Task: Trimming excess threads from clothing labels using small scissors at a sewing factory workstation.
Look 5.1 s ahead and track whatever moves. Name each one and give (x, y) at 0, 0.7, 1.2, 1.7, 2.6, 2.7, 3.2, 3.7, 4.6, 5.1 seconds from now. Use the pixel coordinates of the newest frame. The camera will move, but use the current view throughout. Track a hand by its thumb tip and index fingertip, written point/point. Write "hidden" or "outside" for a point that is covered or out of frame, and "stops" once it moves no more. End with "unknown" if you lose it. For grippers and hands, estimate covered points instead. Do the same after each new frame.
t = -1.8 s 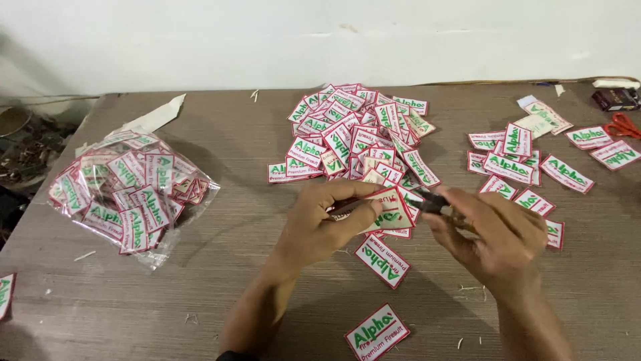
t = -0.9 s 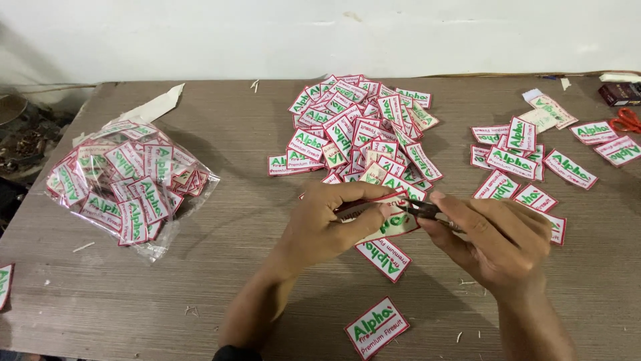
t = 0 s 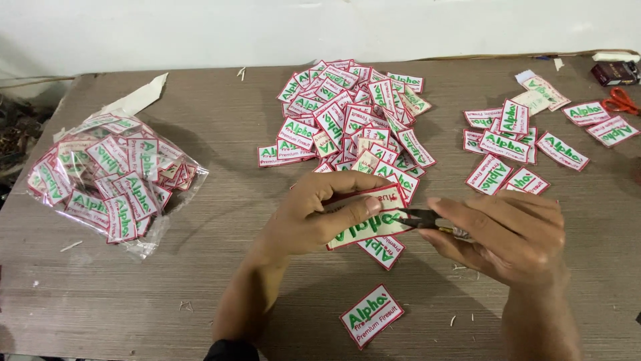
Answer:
yellow and black thread snips: (429, 220) (431, 224) (433, 219) (469, 221) (482, 204) (475, 213) (534, 214) (471, 192) (435, 179) (427, 173)
red-bordered Alpha label: (367, 216) (372, 216) (374, 213) (393, 209) (398, 223) (400, 221) (405, 210) (394, 205) (385, 194) (384, 185)
left hand: (378, 205)/(394, 194) (383, 205)/(395, 197) (385, 201)/(392, 199) (394, 200)/(383, 194) (395, 214)/(396, 203) (396, 212)/(393, 211) (390, 200)/(390, 196) (394, 197)/(396, 193) (386, 175)/(384, 180) (383, 166)/(382, 170)
right hand: (422, 226)/(436, 205) (427, 227)/(440, 215) (429, 223)/(435, 207) (436, 244)/(448, 216) (446, 217)/(434, 194) (425, 220)/(431, 201) (479, 210)/(477, 205) (420, 185)/(429, 181) (406, 173)/(416, 171) (405, 163)/(412, 165)

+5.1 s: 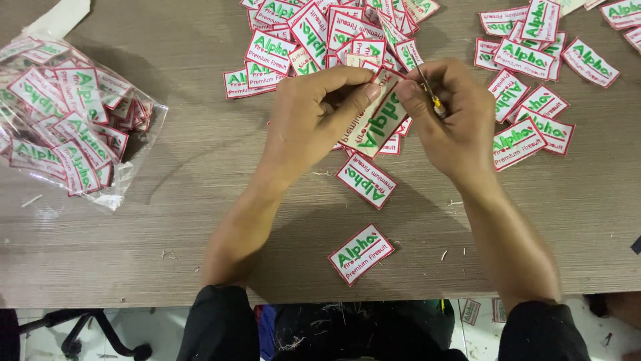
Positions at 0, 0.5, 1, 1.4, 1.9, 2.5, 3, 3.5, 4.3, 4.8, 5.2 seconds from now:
yellow and black thread snips: (432, 95) (442, 122) (440, 122) (419, 112) (405, 117) (431, 121) (464, 127) (512, 96) (472, 127) (433, 119) (434, 130)
red-bordered Alpha label: (377, 114) (375, 136) (375, 141) (375, 138) (372, 142) (382, 148) (392, 134) (422, 83) (410, 92) (412, 126) (409, 135)
left hand: (376, 89)/(374, 94) (402, 127)/(386, 104) (385, 109)/(386, 108) (365, 114)/(378, 111) (370, 121)/(382, 122) (384, 125)/(394, 125) (338, 67)/(349, 58) (315, 57)/(324, 49) (362, 98)/(370, 88) (390, 126)/(391, 126) (391, 132)/(389, 135)
right hand: (404, 83)/(413, 85) (406, 112)/(403, 109) (408, 110)/(404, 106) (401, 119)/(428, 97) (399, 117)/(417, 106) (415, 129)/(430, 112) (436, 116)/(437, 127) (470, 86)/(476, 96) (459, 147)/(477, 112) (423, 125)/(445, 118) (419, 136)/(440, 130)

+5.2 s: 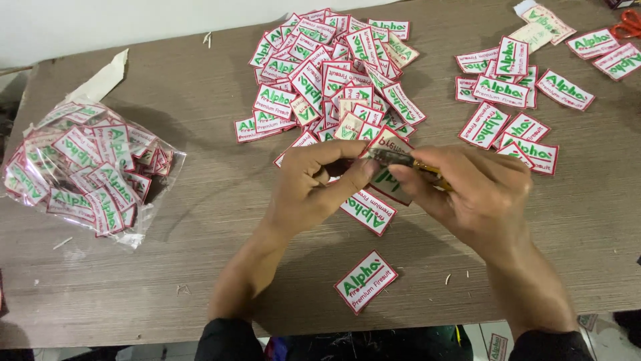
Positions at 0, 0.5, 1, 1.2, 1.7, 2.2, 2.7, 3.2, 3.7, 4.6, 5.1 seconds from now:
red-bordered Alpha label: (389, 166) (385, 169) (379, 172) (381, 174) (386, 179) (390, 189) (387, 188) (388, 187) (378, 180) (375, 173) (382, 184)
left hand: (372, 165)/(372, 168) (368, 162)/(371, 147) (364, 165)/(358, 174) (367, 166)/(358, 177) (366, 169)/(373, 168) (364, 175)/(355, 106) (364, 182)/(354, 105) (373, 179)/(373, 169) (361, 165)/(362, 169) (359, 159)/(359, 158) (367, 166)/(363, 173)
right hand: (396, 167)/(414, 161) (399, 161)/(424, 153) (386, 165)/(407, 137) (389, 163)/(406, 136) (401, 163)/(414, 150) (403, 170)/(415, 157) (397, 175)/(412, 162) (393, 172)/(410, 147) (398, 171)/(419, 161) stops

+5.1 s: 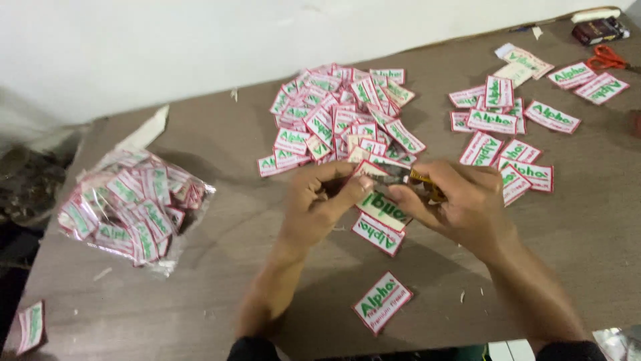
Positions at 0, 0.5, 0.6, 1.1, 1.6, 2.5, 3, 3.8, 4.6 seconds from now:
yellow and black thread snips: (407, 176) (404, 177) (403, 177) (398, 173) (448, 166) (445, 175) (478, 160) (445, 176) (414, 173)
red-bordered Alpha label: (383, 196) (377, 192) (376, 192) (382, 188) (387, 154) (364, 167) (365, 169) (374, 168) (400, 147)
left hand: (369, 180)/(366, 188) (365, 178)/(364, 186) (364, 179)/(363, 187) (362, 179)/(369, 175) (345, 159)/(350, 165) (373, 172)/(374, 161) (368, 170)/(370, 162) (380, 176)/(381, 160) (362, 165)/(362, 150)
right hand: (391, 186)/(414, 178) (387, 184)/(412, 173) (387, 184)/(410, 176) (394, 180)/(410, 176) (418, 160)/(425, 178) (401, 177)/(409, 160) (444, 134)/(435, 133) (410, 169)/(420, 161) (394, 179)/(424, 161)

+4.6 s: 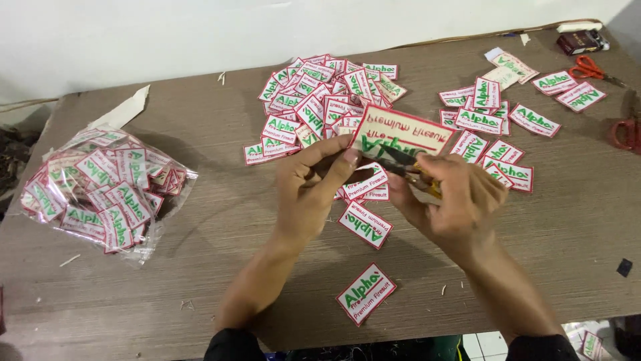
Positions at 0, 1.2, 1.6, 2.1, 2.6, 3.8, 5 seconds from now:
yellow and black thread snips: (413, 166) (457, 147) (422, 157) (409, 164) (412, 162) (405, 197) (409, 204)
red-bordered Alpha label: (401, 139) (400, 139) (366, 166) (361, 182) (362, 181) (368, 202) (373, 213)
left hand: (362, 156)/(362, 141) (319, 143)/(340, 145) (350, 152)/(348, 143) (358, 160)/(356, 123) (360, 158)/(359, 125) (368, 212)/(365, 201) (364, 209)/(366, 211)
right hand: (392, 172)/(423, 155) (427, 143)/(431, 151) (411, 169)/(435, 143) (401, 171)/(415, 156) (403, 167)/(419, 154) (380, 193)/(380, 193) (394, 199)/(395, 210)

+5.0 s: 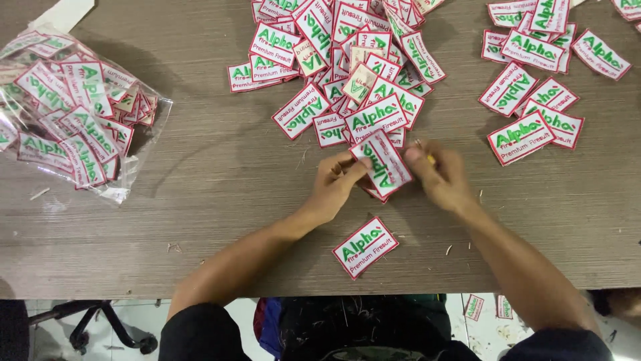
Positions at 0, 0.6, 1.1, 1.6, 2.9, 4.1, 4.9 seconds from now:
yellow and black thread snips: (427, 155) (424, 153) (419, 154) (416, 157) (398, 167) (400, 167) (415, 162)
red-bordered Alpha label: (382, 163) (379, 158) (377, 158) (350, 116) stops
red-bordered Alpha label: (376, 189) (376, 189) (376, 189) (376, 189) (368, 147) (372, 146) (382, 146)
left hand: (373, 160)/(375, 162) (374, 163)/(376, 160) (374, 161)/(374, 165) (336, 138)/(309, 117) (371, 162)/(370, 145) (370, 163)/(371, 153) (375, 170)/(377, 165)
right hand: (409, 149)/(408, 161) (399, 151)/(400, 165) (398, 153)/(397, 166) (396, 156)/(407, 148) (386, 170)/(401, 161) (390, 168)/(402, 162) (399, 159)/(403, 170)

